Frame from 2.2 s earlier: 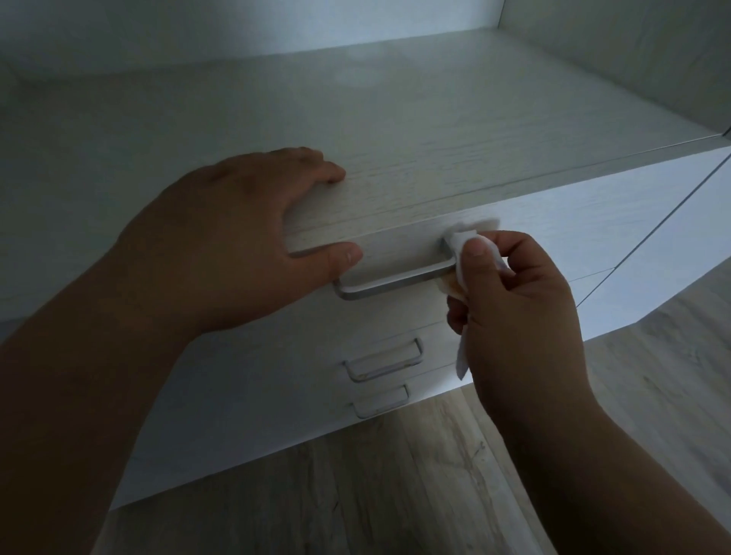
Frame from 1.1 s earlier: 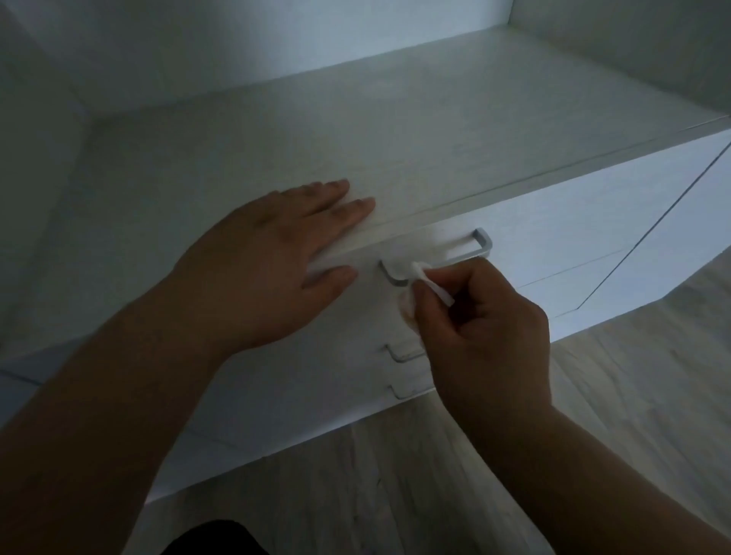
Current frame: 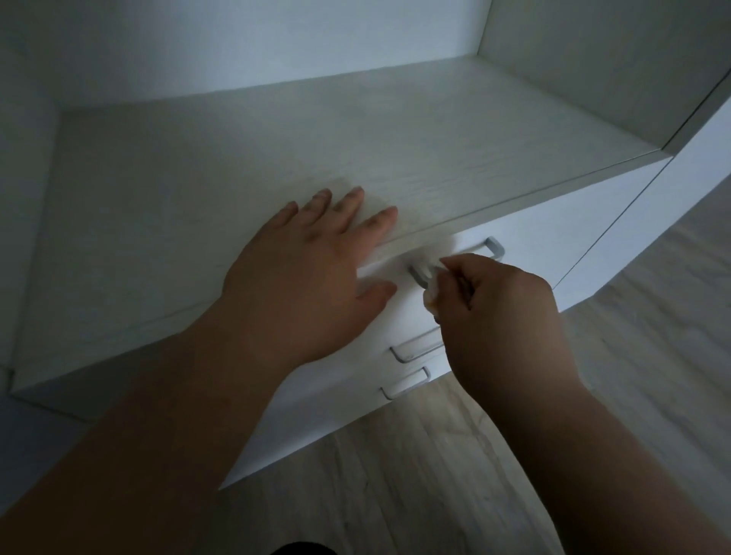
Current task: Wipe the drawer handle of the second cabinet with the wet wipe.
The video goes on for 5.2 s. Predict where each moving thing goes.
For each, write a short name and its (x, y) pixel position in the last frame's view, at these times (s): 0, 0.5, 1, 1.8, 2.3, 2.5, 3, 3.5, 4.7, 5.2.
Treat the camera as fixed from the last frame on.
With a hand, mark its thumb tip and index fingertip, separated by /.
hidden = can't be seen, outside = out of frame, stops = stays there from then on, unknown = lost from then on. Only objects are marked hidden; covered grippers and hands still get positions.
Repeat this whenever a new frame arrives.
white wet wipe: (433, 288) (429, 277) (449, 292) (426, 289) (420, 286) (427, 278) (419, 289) (400, 307) (415, 357) (471, 384)
left hand: (395, 275)/(392, 194) (395, 277)/(391, 198) (393, 279)/(385, 206) (395, 284)/(385, 204) (394, 278)/(387, 202) (394, 278)/(387, 200) (394, 277)/(387, 200) (389, 280)/(386, 202) (377, 287)/(386, 204) (389, 305)/(381, 226)
right hand: (450, 273)/(434, 298) (441, 272)/(419, 288) (452, 256)/(427, 277) (442, 260)/(430, 288) (432, 274)/(424, 287) (431, 274)/(426, 295) (437, 264)/(421, 289) (420, 278)/(410, 280) (427, 339)/(420, 325) (467, 361)/(462, 348)

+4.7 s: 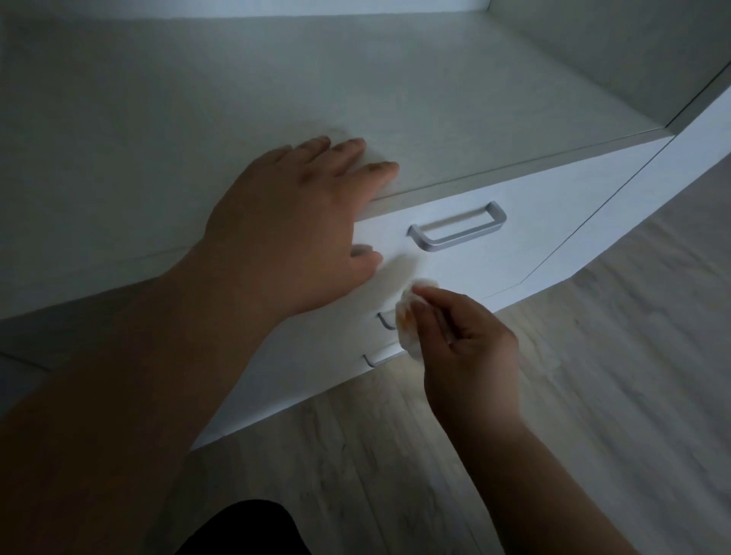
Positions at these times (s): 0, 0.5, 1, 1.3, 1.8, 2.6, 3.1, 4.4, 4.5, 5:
white wet wipe: (408, 320) (460, 351) (459, 320) (475, 319) (446, 303) (444, 306) (452, 310) stops
left hand: (374, 246)/(389, 157) (387, 264)/(382, 180) (374, 361)/(375, 326) (391, 355)/(381, 316) (441, 303)/(446, 278) (404, 282)/(488, 204) (410, 282)/(456, 214) (415, 276)/(435, 228) stops
right hand: (422, 303)/(415, 289) (458, 328)/(453, 316) (453, 315)/(450, 302) (470, 319)/(462, 307) (447, 305)/(433, 288) (454, 301)/(436, 291) (461, 305)/(449, 295) (444, 315)/(453, 296) (448, 312)/(444, 302) (454, 306)/(446, 307)

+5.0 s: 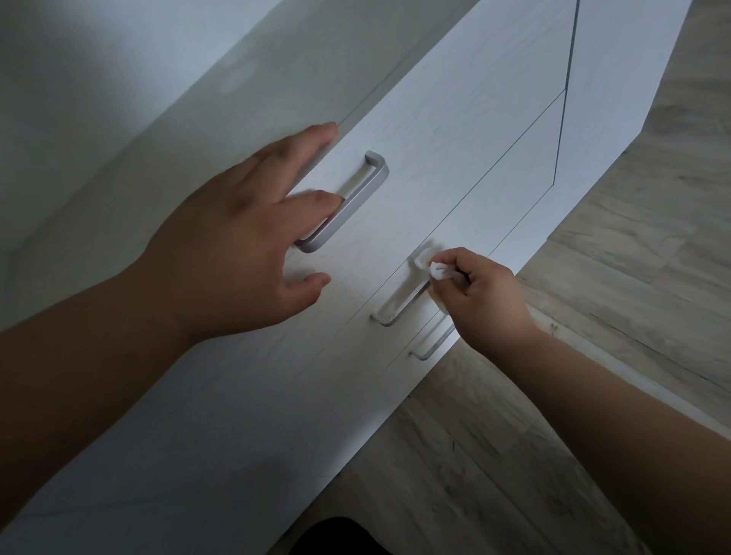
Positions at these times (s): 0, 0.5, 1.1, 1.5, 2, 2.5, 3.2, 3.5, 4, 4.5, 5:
white wet wipe: (440, 274) (422, 278) (427, 267) (402, 301) (416, 287) (429, 257) (433, 272) (433, 274) (429, 268) (431, 277) (418, 283)
left hand: (329, 277)/(318, 222) (328, 273)/(317, 217) (330, 270)/(319, 204) (328, 277)/(315, 216) (329, 276)/(313, 217) (329, 275)/(320, 209) (328, 272)/(312, 219) (327, 272)/(313, 219) (327, 270)/(315, 217) (326, 269)/(312, 223) (328, 264)/(315, 208)
right hand: (440, 269)/(430, 275) (431, 276)/(423, 267) (433, 268)/(428, 269) (409, 295)/(408, 299) (420, 285)/(418, 288) (435, 255)/(431, 258) (442, 263)/(434, 269) (443, 269)/(433, 273) (436, 256)/(426, 260) (441, 273)/(435, 272) (427, 279)/(418, 281)

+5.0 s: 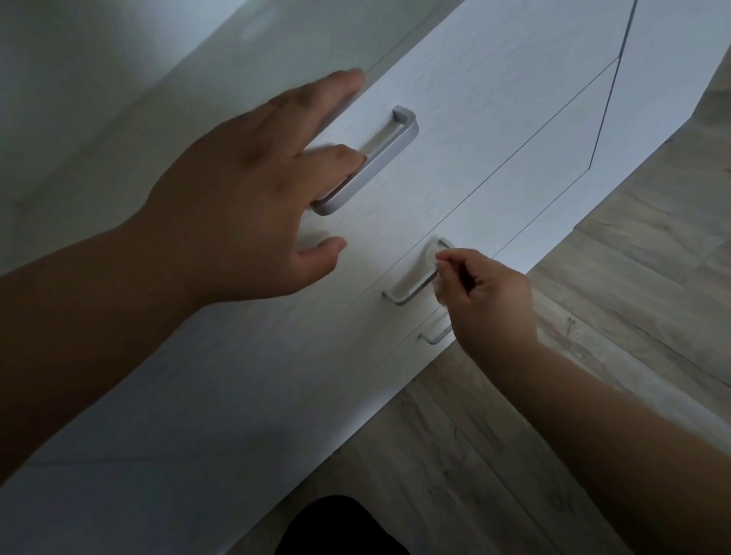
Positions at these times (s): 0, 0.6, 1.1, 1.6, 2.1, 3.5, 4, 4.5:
white wet wipe: (436, 263) (427, 273) (399, 305) (403, 300) (398, 310) (392, 336) (405, 303) (394, 316)
left hand: (343, 232)/(333, 170) (340, 240)/(327, 183) (334, 246)/(327, 171) (335, 247)/(353, 134) (333, 252)/(354, 133) (330, 250)/(341, 155) unknown
right hand: (446, 259)/(437, 261) (440, 270)/(430, 268) (405, 302)/(401, 299) (416, 292)/(411, 298) (405, 300)/(405, 302) (393, 285)/(395, 301) (400, 295)/(419, 292) (395, 302)/(406, 316)

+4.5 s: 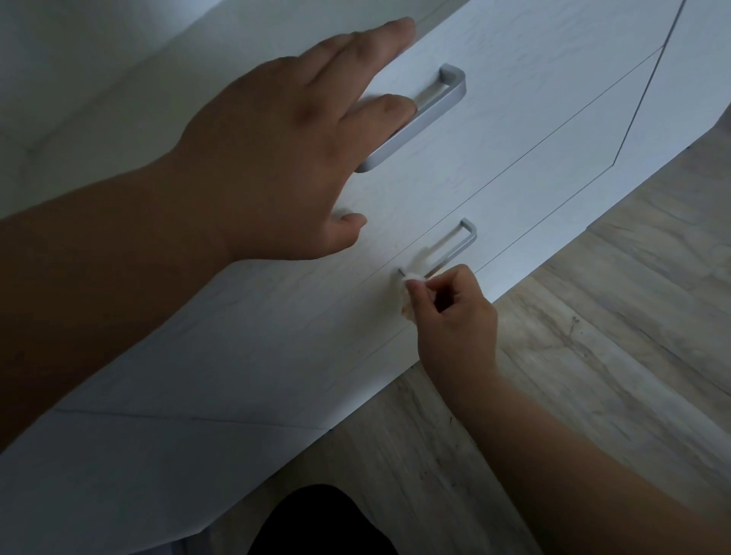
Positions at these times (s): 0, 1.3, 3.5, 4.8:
white wet wipe: (410, 293) (414, 275) hidden hidden
right hand: (412, 279)/(423, 293) (424, 270)/(416, 283) unknown

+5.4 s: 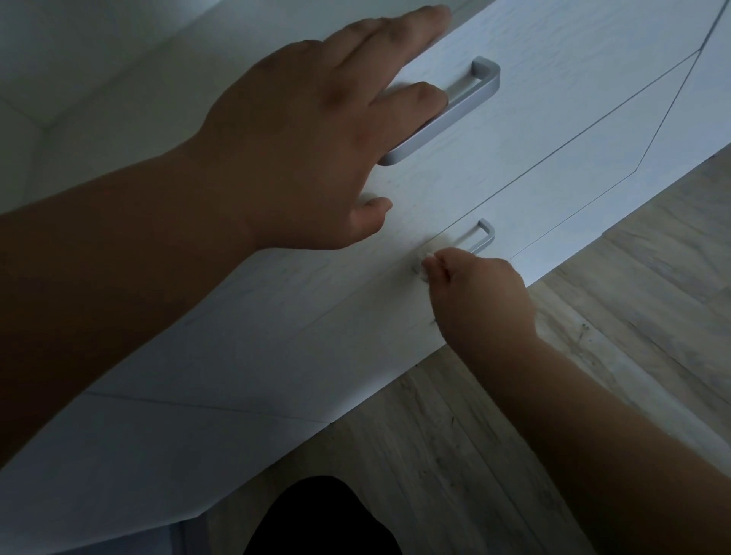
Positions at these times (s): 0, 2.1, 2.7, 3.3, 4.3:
white wet wipe: hidden (428, 260) (439, 254) (475, 239) (490, 248)

